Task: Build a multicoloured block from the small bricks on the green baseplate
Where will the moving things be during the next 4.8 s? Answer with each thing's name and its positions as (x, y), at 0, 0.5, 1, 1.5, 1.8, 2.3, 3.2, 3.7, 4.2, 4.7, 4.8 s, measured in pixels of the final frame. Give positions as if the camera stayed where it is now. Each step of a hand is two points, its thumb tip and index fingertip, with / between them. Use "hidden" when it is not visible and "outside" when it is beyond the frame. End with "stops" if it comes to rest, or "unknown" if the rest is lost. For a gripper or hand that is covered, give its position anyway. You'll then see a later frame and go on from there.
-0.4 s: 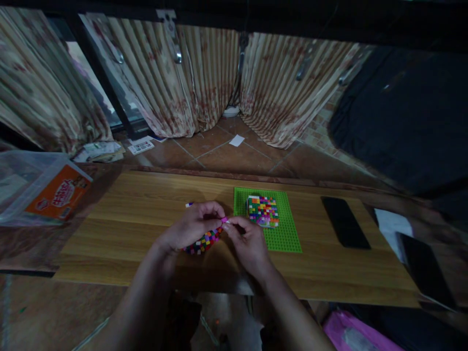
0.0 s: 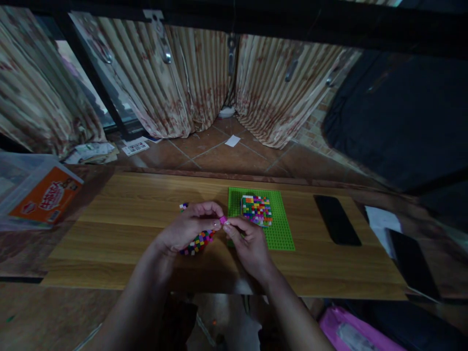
small bright pink brick: (222, 220) (231, 223) (237, 228) stops
small pale pink brick: (227, 222) (259, 229) (258, 224) (259, 219) (261, 222) stops
left hand: (225, 224)/(222, 221) (236, 225)/(232, 225) (240, 228)/(239, 229) stops
right hand: (225, 226)/(218, 228) (257, 230)/(255, 235) (258, 222)/(260, 230) (259, 218)/(259, 227) (261, 222)/(259, 227) (261, 221)/(260, 227) (258, 250)/(254, 254) (264, 223)/(261, 223) stops

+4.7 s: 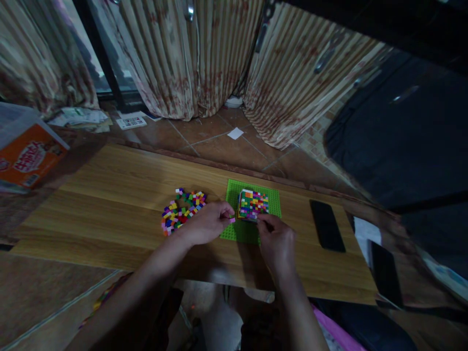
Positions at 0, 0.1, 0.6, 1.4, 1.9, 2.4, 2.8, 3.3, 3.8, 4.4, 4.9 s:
small bright pink brick: (233, 220) (233, 220) (235, 220) (271, 222) (261, 216) (261, 216) (261, 217) hidden hidden hidden hidden
small magenta brick: hidden hidden hidden hidden hidden hidden hidden hidden (204, 230) (265, 213) (263, 217)
left hand: (234, 221)/(233, 223) (234, 220)/(233, 223) (239, 221)/(238, 218) (237, 213)/(237, 214) (240, 213)/(239, 214) (240, 214)/(240, 215) (239, 214)/(239, 215) (193, 172)/(192, 174) (187, 173)/(186, 173) (214, 189)/(212, 190) (245, 217)/(243, 210)
right hand: (260, 219)/(255, 219) (260, 220)/(254, 219) (258, 220)/(252, 217) (274, 224)/(271, 224) (264, 218)/(264, 219) (262, 214)/(268, 220) (284, 209)/(287, 220) (246, 214)/(246, 221) (206, 232)/(205, 232) (266, 216)/(264, 218) (267, 219)/(265, 218)

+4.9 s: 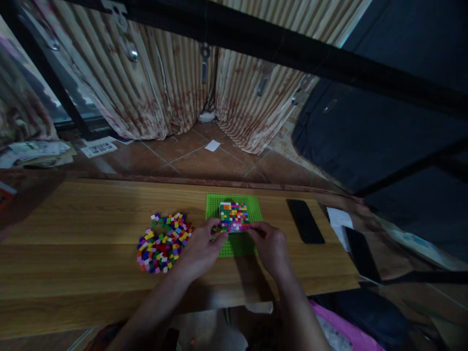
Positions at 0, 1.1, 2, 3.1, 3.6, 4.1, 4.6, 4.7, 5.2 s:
multicoloured brick block: (234, 216) (234, 216) (238, 220) (244, 229) (232, 234) stops
left hand: (226, 233)/(224, 225) (225, 235)/(225, 225) (232, 241)/(227, 223) (235, 261)/(238, 231) (213, 243)/(223, 232) (169, 217)/(179, 209) (176, 215)/(184, 212) stops
right hand: (249, 229)/(247, 228) (251, 227)/(251, 222) (256, 213)/(250, 218) (256, 212)/(252, 214) (237, 218)/(243, 214) (198, 243)/(185, 237) (195, 244)/(186, 231) (195, 243)/(185, 232) (192, 243)/(183, 237)

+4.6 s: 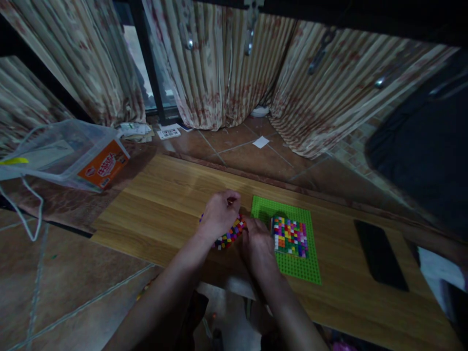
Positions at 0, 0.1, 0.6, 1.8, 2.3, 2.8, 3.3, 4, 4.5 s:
small orange brick: hidden hidden hidden (275, 219) (275, 221) (286, 214) (279, 215) stops
left hand: (237, 201)/(243, 199) (237, 200)/(242, 199) (240, 202)/(244, 201) (281, 213)/(270, 227) (285, 214)/(268, 227) (267, 203)/(263, 214) stops
right hand: (246, 232)/(239, 218) (246, 231)/(238, 218) (244, 230)/(236, 222) (275, 223)/(272, 217) (276, 222)/(269, 220) (293, 216)/(285, 216) (283, 215)/(275, 218) stops

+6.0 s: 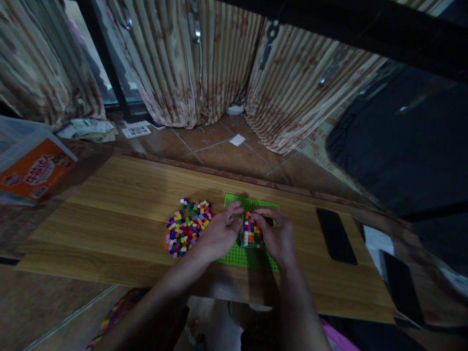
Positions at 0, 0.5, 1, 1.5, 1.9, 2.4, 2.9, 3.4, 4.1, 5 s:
small red brick: hidden hidden hidden hidden hidden hidden (232, 211) (240, 220) (240, 214) (239, 216)
left hand: (242, 220)/(244, 205) (244, 224)/(246, 207) (244, 225)/(247, 207) (199, 204)/(206, 199) (208, 216)/(214, 216) (212, 216)/(214, 218) (233, 216)/(234, 213) (245, 222)/(242, 222) (241, 216)/(243, 215) (240, 220)/(243, 217)
right hand: (255, 214)/(253, 215) (252, 215)/(250, 215) (250, 214)/(248, 215) (268, 209)/(264, 208) (267, 210)/(262, 211) (264, 210)/(260, 211) (247, 220)/(241, 215) (242, 223)/(237, 220) (263, 215)/(260, 213) (251, 215)/(251, 214)

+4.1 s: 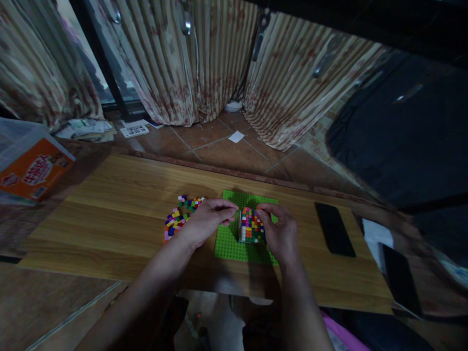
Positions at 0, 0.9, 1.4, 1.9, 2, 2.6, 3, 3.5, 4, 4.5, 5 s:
small red brick: (237, 210) (236, 211) (237, 212) (235, 210) (238, 212) (262, 210) (254, 210) (253, 211) hidden hidden hidden
left hand: (237, 212)/(239, 211) (237, 215)/(240, 213) (237, 215)/(240, 213) (236, 211)/(237, 206) (238, 213)/(238, 207) (239, 216)/(240, 207) (241, 223)/(247, 214) (239, 223)/(246, 214) (213, 202)/(220, 200) (176, 202)/(184, 200) (177, 198)/(183, 196)
right hand: (260, 210)/(257, 209) (248, 210)/(248, 210) (248, 210)/(247, 210) (252, 214)/(250, 208) (244, 218)/(242, 211) (263, 210)/(259, 208) (256, 210)/(252, 210) (255, 210)/(250, 210) (254, 212)/(251, 211) (267, 206)/(264, 208) (268, 204)/(267, 206)

